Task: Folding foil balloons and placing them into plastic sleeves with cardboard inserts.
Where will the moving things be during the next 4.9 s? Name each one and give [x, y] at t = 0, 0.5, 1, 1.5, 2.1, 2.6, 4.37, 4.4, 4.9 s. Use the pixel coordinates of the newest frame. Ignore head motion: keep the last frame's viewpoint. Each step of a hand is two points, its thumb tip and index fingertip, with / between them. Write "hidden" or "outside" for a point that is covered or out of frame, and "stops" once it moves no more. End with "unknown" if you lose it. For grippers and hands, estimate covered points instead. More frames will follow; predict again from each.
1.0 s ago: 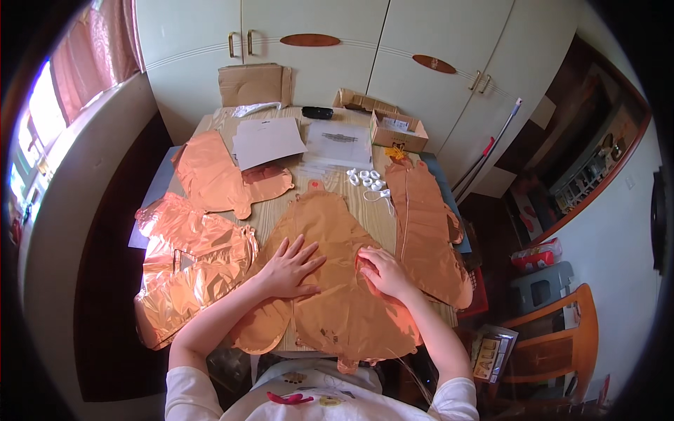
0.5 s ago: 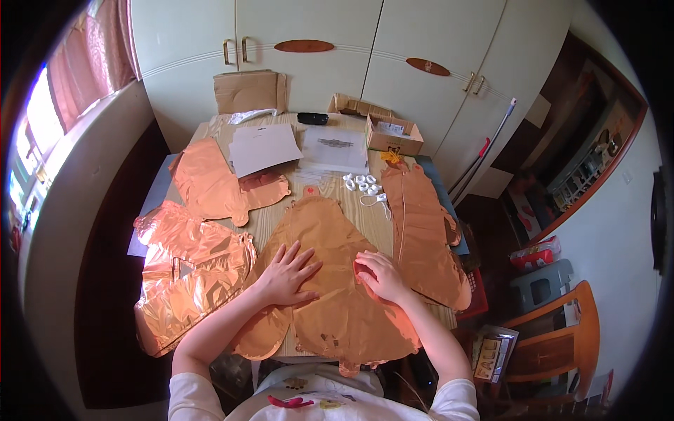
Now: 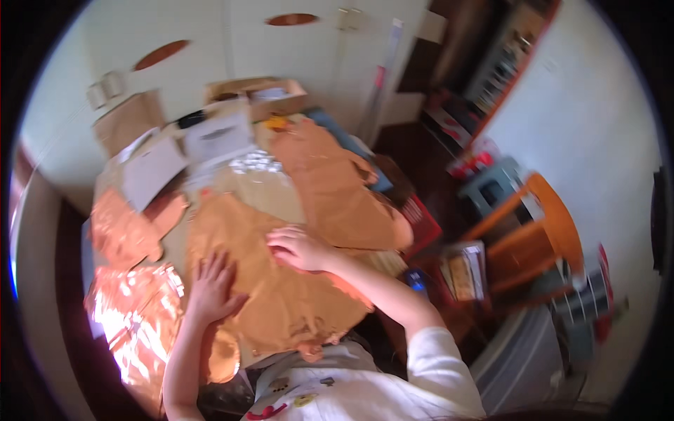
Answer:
right hand: [277, 254]/[273, 244] [339, 204]/[327, 191] [291, 248]/[282, 238] [276, 257]/[267, 243] [275, 256]/[266, 244] [276, 255]/[267, 244] [288, 232]/[290, 216] [287, 231]/[289, 217] [290, 245]/[282, 239]

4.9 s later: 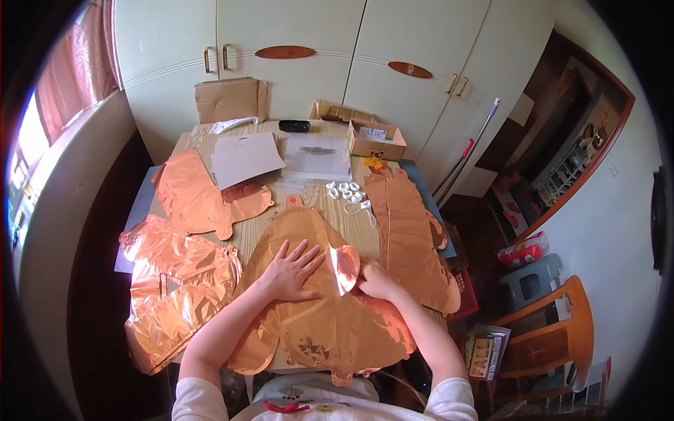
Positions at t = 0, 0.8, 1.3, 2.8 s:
left hand: [320, 296]/[322, 253] [319, 297]/[310, 270] [318, 294]/[332, 278] [317, 296]/[325, 257]
right hand: [353, 277]/[347, 269] [334, 295]/[328, 255] [335, 296]/[327, 251] [445, 376]/[445, 372]

